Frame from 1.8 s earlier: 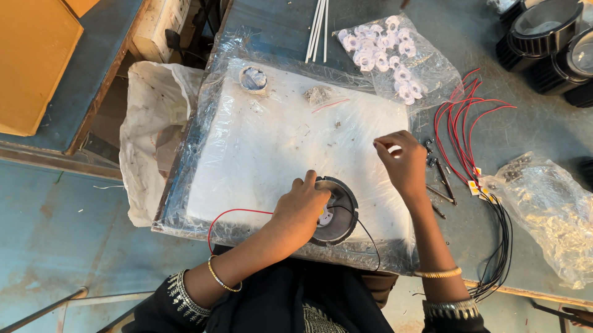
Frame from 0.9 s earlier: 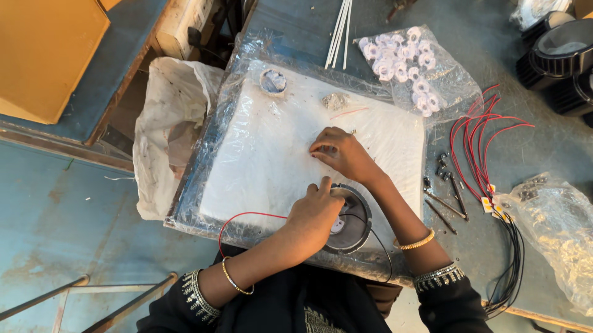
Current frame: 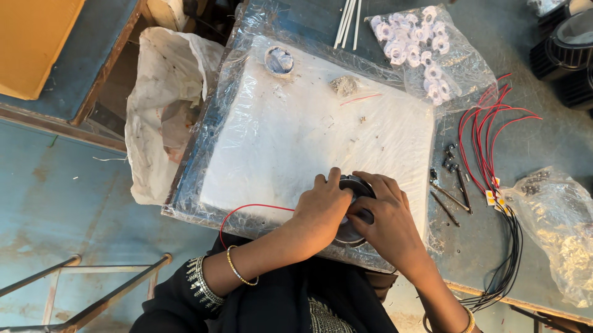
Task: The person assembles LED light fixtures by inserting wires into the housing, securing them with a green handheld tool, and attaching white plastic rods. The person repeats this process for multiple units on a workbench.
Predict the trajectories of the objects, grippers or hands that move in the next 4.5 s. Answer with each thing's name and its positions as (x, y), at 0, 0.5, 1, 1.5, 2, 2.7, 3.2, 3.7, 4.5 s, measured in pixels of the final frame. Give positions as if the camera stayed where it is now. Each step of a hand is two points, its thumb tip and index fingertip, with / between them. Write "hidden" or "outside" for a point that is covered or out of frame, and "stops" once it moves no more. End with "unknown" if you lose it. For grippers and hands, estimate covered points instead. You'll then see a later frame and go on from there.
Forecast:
green electric screwdriver: hidden hidden hidden hidden outside (506, 232) (499, 231) (496, 240) (511, 188)
left hand: (333, 220)/(339, 202) (336, 221)/(342, 203) (336, 222)/(342, 204) (339, 219)/(344, 203) (342, 218)/(344, 203) (334, 223)/(346, 206) (344, 224)/(348, 206) (337, 226)/(345, 211) (326, 203)/(344, 177)
right hand: (350, 220)/(350, 213) (360, 221)/(354, 210) (363, 231)/(352, 217) outside outside (529, 286)/(438, 218) (511, 277)/(427, 215) (501, 289)/(427, 218) (525, 239)/(430, 196)

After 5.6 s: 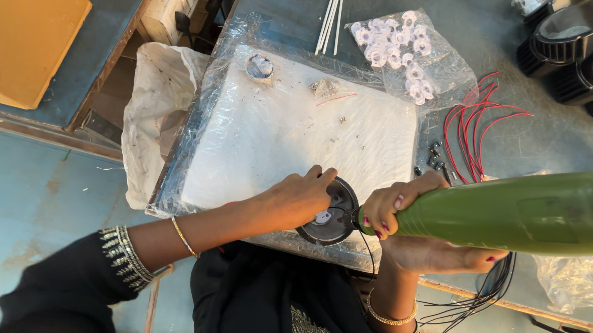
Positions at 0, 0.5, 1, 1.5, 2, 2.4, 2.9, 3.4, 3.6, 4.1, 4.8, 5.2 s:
black round lamp housing: (329, 212) (324, 214) (322, 204) (326, 201) (340, 223) (350, 234) (358, 241) (358, 241) (358, 239) (355, 234) stops
green electric screwdriver: (491, 215) (482, 213) (471, 210) (516, 83) (485, 31) stops
red lead wire: (225, 213) (225, 213) (225, 213) (235, 173) (268, 231) (271, 246) (269, 249) (269, 245) (269, 244) (268, 242) (269, 237) (269, 237)
black lead wire: (368, 247) (368, 247) (368, 247) (361, 237) (380, 242) hidden hidden hidden hidden hidden (385, 247) (386, 245)
left hand: (306, 211)/(310, 202) (304, 212)/(304, 205) (312, 211)/(327, 195) (338, 243)/(296, 170) (338, 269)/(325, 189) (349, 277)/(335, 203) (354, 281)/(340, 209) (357, 284)/(341, 207) (357, 284)/(340, 206) (354, 281)/(339, 201) (355, 276)/(341, 196) (356, 276)/(343, 197)
right hand: (508, 267)/(409, 204) (485, 262)/(397, 203) (482, 256)/(393, 202) (580, 126)/(455, 115) (399, 192)/(414, 167) (337, 236)/(343, 217) (340, 241)/(349, 226) (342, 240)/(350, 223) (341, 238)/(349, 221) (339, 231)/(348, 215) (379, 141)/(380, 134) (386, 138)/(385, 135)

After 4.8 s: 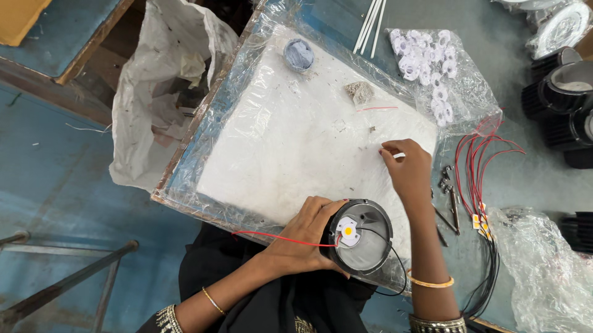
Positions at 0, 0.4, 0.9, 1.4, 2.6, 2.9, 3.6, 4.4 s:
black round lamp housing: (358, 237) (358, 238) (360, 240) (363, 241) (365, 243) (366, 243) (370, 245) (367, 238)
green electric screwdriver: (560, 78) (560, 78) (560, 78) hidden (519, 259) (490, 268) (479, 259) (474, 253)
left hand: (349, 281)/(346, 200) (349, 281)/(347, 201) (353, 286)/(351, 204) (357, 287)/(355, 205) (356, 288)/(356, 207) (358, 290)/(356, 207) (361, 295)/(361, 209) (360, 283)/(358, 202)
right hand: (384, 149)/(385, 143) (391, 148)/(391, 144) (353, 238)/(347, 229) (383, 219)/(374, 207) (579, 266)/(567, 263) (526, 312)/(517, 252) (525, 300)/(515, 241) (459, 230)/(477, 217)

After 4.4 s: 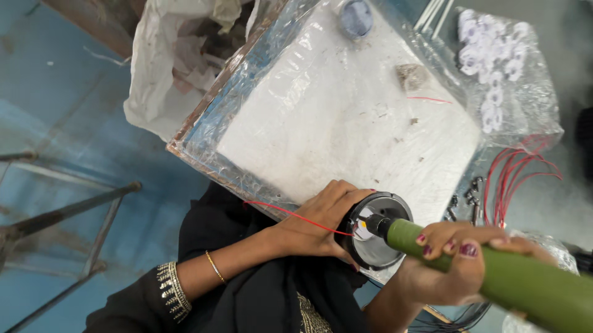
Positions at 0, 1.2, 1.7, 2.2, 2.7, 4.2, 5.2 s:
black round lamp housing: (376, 230) (338, 168) (337, 157) (335, 160) (335, 165) (335, 167) (349, 236)
green electric screwdriver: (491, 273) hidden hidden outside stops
red lead wire: (298, 216) (272, 211) (278, 197) (275, 201) (263, 213) (254, 230) (282, 281)
black lead wire: hidden (391, 209) (355, 212) (317, 216) (314, 219) hidden (352, 108)
left hand: (358, 272)/(375, 193) (327, 157)/(339, 126) (331, 134)/(337, 116) (329, 137)/(335, 116) (331, 154)/(334, 124) (331, 167)/(341, 129) outside
right hand: (481, 246)/(504, 238) (360, 185)/(368, 167) (451, 244)/(430, 239) (344, 180)/(349, 209) (351, 175)/(353, 202) (349, 174)/(358, 163) (381, 238)/(385, 222)

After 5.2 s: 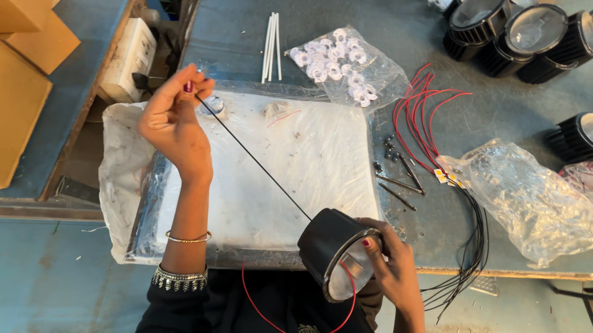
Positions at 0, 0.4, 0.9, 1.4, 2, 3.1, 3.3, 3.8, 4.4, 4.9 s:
black round lamp housing: (339, 253) (335, 227) (325, 225) (324, 220) (319, 212) (324, 214) (325, 215) (325, 216) (329, 219) (330, 223)
red lead wire: (301, 331) (290, 316) (319, 308) (308, 312) (364, 239) (322, 221) (321, 222) (324, 215) (314, 280) (316, 281)
black lead wire: (255, 159) (264, 180) (244, 189) (257, 204) (244, 210) (245, 212) (245, 212) (245, 209) (252, 207) (261, 203)
left hand: (189, 86)/(192, 67) (240, 144)/(234, 122) (313, 223)/(308, 194) (318, 212)/(317, 189) (303, 184)/(311, 181) (311, 193)/(313, 182) (312, 194)/(314, 183) (313, 198)/(313, 184) (323, 211)/(320, 188) (323, 229)/(322, 194)
right hand: (365, 238)/(362, 222) (357, 216)/(360, 205) (331, 223)/(349, 199) (339, 215)/(347, 190) (394, 255)/(388, 250) (321, 235)/(320, 240) (318, 237)/(322, 249) (328, 225)/(327, 222) (322, 222)/(326, 221) (340, 238)/(337, 231)

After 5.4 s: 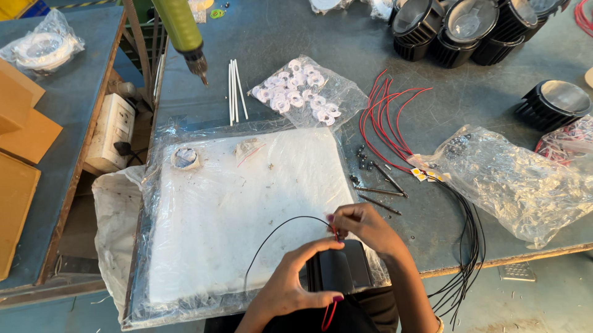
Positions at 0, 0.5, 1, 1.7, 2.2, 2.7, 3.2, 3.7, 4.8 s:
black round lamp housing: (339, 267) (333, 251) (334, 242) (332, 242) (333, 242) (335, 249) (341, 258) (304, 198) (303, 215)
red lead wire: (335, 231) (362, 192) (396, 205) (402, 205) (407, 210) (414, 199) (367, 191) (361, 148) (380, 208)
black lead wire: (273, 231) (271, 239) (262, 246) (261, 240) (264, 232) (275, 222) (287, 211) (331, 148) (417, 193)
left hand: (337, 298)/(340, 245) (325, 259)/(326, 225) (328, 253)/(323, 208) (315, 247)/(322, 209) (318, 237)/(316, 207) (317, 249)/(318, 214) (320, 265)/(330, 229) (291, 224)/(307, 210) (259, 107)/(250, 105)
right hand: (333, 219)/(334, 232) (392, 181)/(374, 182) (357, 188)/(342, 190) (359, 193)/(348, 204) (365, 195)/(353, 207) (365, 191)/(355, 205) (345, 200)/(344, 218) (337, 186)/(333, 190) (419, 198)/(412, 201)

